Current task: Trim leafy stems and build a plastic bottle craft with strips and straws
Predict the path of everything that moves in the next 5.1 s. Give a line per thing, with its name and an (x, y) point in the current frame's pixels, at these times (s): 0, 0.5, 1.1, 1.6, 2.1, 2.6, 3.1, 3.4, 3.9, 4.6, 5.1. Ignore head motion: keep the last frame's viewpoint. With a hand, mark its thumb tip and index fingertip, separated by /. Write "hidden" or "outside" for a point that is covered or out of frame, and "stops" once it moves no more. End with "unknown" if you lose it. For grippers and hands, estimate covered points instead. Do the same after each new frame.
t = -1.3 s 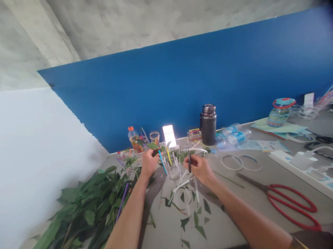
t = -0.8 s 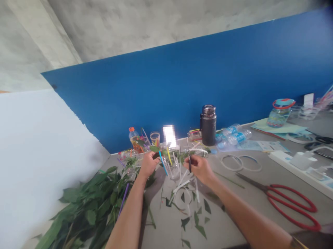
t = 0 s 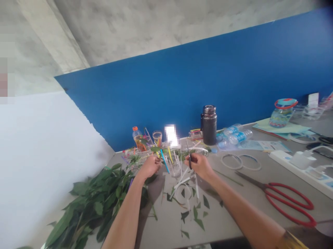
small black-handled scissors: (189, 157) (190, 156) (180, 173) (174, 182) (172, 190) (134, 181) (131, 180) (130, 179) (141, 174) (172, 179) (172, 191)
broad green leaf: hidden hidden hidden (109, 179) (114, 173) (109, 172) (105, 174) (106, 175) (115, 177) (156, 163) (159, 164)
left hand: (161, 167)/(160, 167) (181, 217)/(183, 220) (122, 187)/(127, 182) (107, 181)/(108, 182) (111, 173)/(110, 172) (106, 174)/(104, 173) (106, 176)/(103, 175) (107, 176)/(103, 176) (112, 174)/(107, 176) (157, 167)/(154, 176) (160, 167)/(160, 174)
right hand: (185, 161)/(186, 162) (185, 161)/(185, 161) (182, 178)/(181, 178) (179, 186)/(180, 188) (171, 197)/(174, 201) (131, 176)/(131, 194) (129, 177)/(131, 191) (128, 176)/(132, 188) (129, 180)/(137, 181) (172, 183)/(169, 192) (174, 198)/(170, 210)

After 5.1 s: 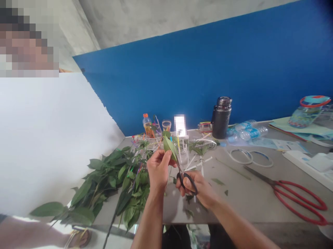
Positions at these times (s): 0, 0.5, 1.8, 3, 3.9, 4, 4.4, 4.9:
small black-handled scissors: (181, 173) (182, 173) (186, 176) (185, 177) (189, 176) (190, 178) (191, 181) (193, 175)
broad green leaf: (170, 148) (171, 148) (174, 150) (177, 150) (181, 151) (180, 151) (177, 150) (180, 152)
left hand: (171, 150)/(170, 157) (171, 151)/(172, 156) (175, 154)/(170, 162) (179, 160)/(176, 168) (178, 169)/(181, 166) (176, 159)/(177, 158) (177, 153)/(176, 158) (180, 153)/(179, 161)
right hand: (184, 178)/(178, 190) (181, 181)/(182, 192) (188, 186)/(188, 196) (177, 185)/(191, 196) (183, 182)/(193, 196) (188, 186)/(195, 199) (206, 190)/(194, 209) (187, 184)/(195, 191)

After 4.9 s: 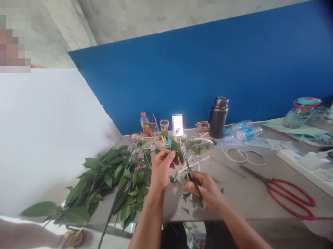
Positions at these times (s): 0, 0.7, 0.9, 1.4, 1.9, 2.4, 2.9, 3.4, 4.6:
small black-handled scissors: (190, 173) (189, 174) (189, 176) (187, 176) (187, 176) (187, 177) (187, 176) (192, 181) (193, 174)
right hand: (183, 182)/(191, 189) (184, 181)/(191, 193) (183, 184)/(191, 193) (181, 185)/(191, 195) (180, 184)/(194, 195) (179, 185)/(195, 195) (179, 184)/(195, 194) (189, 188)/(194, 200) (188, 182)/(198, 193)

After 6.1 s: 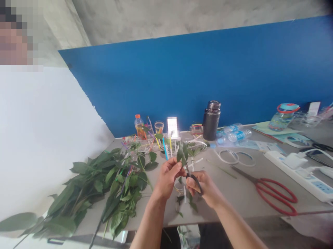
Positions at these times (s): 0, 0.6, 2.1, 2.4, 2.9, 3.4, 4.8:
small black-handled scissors: (189, 173) (189, 173) (196, 169) (200, 158) (195, 162) (188, 171) (185, 175)
broad green leaf: (182, 154) (182, 154) (166, 158) (172, 158) (176, 156) (169, 150) (172, 150)
left hand: (184, 163)/(183, 168) (186, 163)/(184, 168) (168, 152)/(167, 158) (174, 152)/(172, 159) (186, 159)/(183, 164) (175, 156)/(175, 158) (175, 156)/(172, 160)
right hand: (186, 178)/(191, 193) (182, 178)/(193, 192) (188, 172)/(190, 172) (189, 166)/(191, 164) (183, 170)/(187, 168) (180, 180)/(182, 180) (176, 184)/(189, 192)

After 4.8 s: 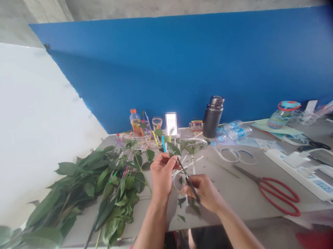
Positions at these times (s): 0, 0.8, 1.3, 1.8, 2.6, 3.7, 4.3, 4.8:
small black-handled scissors: (187, 177) (187, 176) (198, 168) (195, 160) (198, 123) (174, 130) (177, 127) (179, 127)
broad green leaf: (173, 149) (171, 149) (170, 149) (182, 152) (168, 127) (169, 137) (170, 133) (168, 140)
left hand: (177, 156)/(173, 161) (176, 155)/(168, 160) (175, 156)/(169, 159) (184, 162)/(179, 161) (171, 135)/(168, 137) (157, 139)/(158, 140) (166, 140)/(163, 140) (170, 147)/(168, 145)
right hand: (179, 188)/(192, 195) (178, 187)/(189, 195) (187, 176)/(189, 176) (184, 166)/(187, 166) (185, 135)/(187, 133) (171, 140)/(172, 139) (169, 135)/(172, 136) (170, 138)/(171, 132)

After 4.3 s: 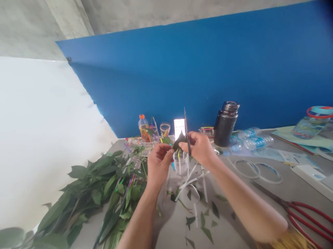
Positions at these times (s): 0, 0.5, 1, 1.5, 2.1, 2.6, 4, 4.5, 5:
small black-handled scissors: (187, 136) (190, 137) (191, 142) (190, 142) (189, 144) (186, 145) (215, 152) (217, 156) (223, 147)
broad green leaf: (179, 142) (177, 151) (180, 148) (181, 151) (180, 151) (179, 151) hidden hidden hidden
left hand: (175, 149)/(171, 149) (179, 159)/(177, 156) (165, 147)/(161, 148) (167, 148)/(163, 149) (167, 149)/(164, 149) (165, 153)/(165, 148) (195, 208)/(199, 212) (164, 173)/(162, 173) (156, 171)/(157, 176)
right hand: (178, 145)/(181, 145) (179, 149)/(181, 142) (185, 149)/(189, 145) (185, 151)/(188, 148) (186, 152)/(187, 149) (185, 156)/(185, 151) (205, 156)/(208, 153) (211, 166)/(210, 155) (217, 151)/(219, 152)

